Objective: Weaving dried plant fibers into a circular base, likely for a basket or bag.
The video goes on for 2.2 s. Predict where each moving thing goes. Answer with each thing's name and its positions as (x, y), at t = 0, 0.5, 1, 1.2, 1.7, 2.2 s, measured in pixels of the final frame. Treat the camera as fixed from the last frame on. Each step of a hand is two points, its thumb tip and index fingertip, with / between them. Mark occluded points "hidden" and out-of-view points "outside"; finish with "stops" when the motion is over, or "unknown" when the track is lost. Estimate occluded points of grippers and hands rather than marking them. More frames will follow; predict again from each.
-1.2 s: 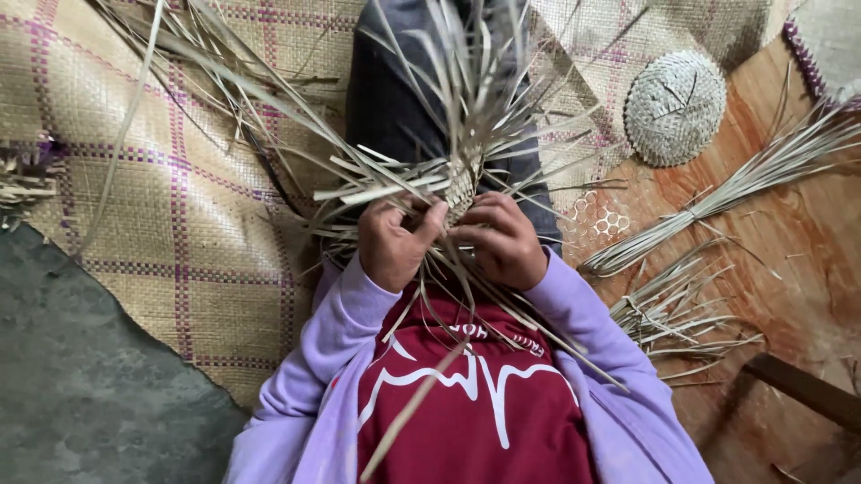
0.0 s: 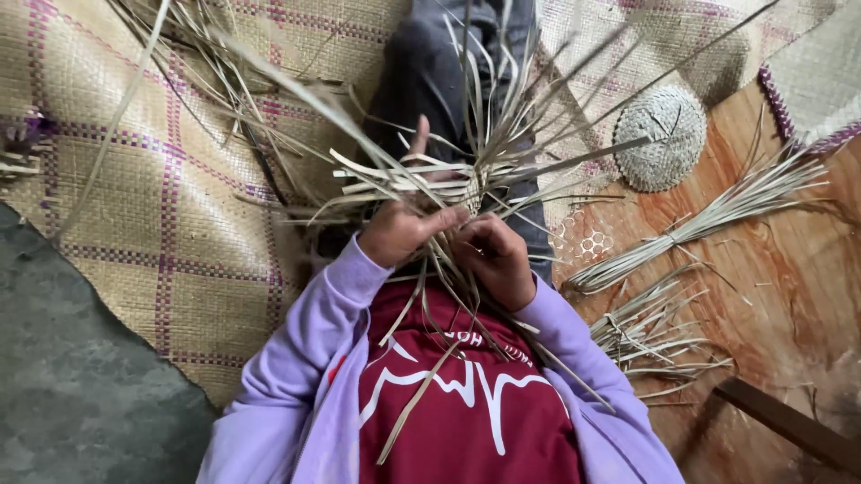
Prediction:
partly woven fiber base with loose strands: (472, 199) (466, 169) (462, 160) stops
left hand: (462, 213)/(445, 144) (356, 63)/(341, 16) (396, 175)/(393, 176) (421, 178)/(406, 176) (432, 176)/(415, 170) (433, 184)/(426, 185)
right hand: (455, 242)/(461, 237) (447, 211)/(446, 198) (452, 202)/(453, 187) (457, 197)/(460, 184) (457, 194)/(456, 180) (459, 194)/(460, 170)

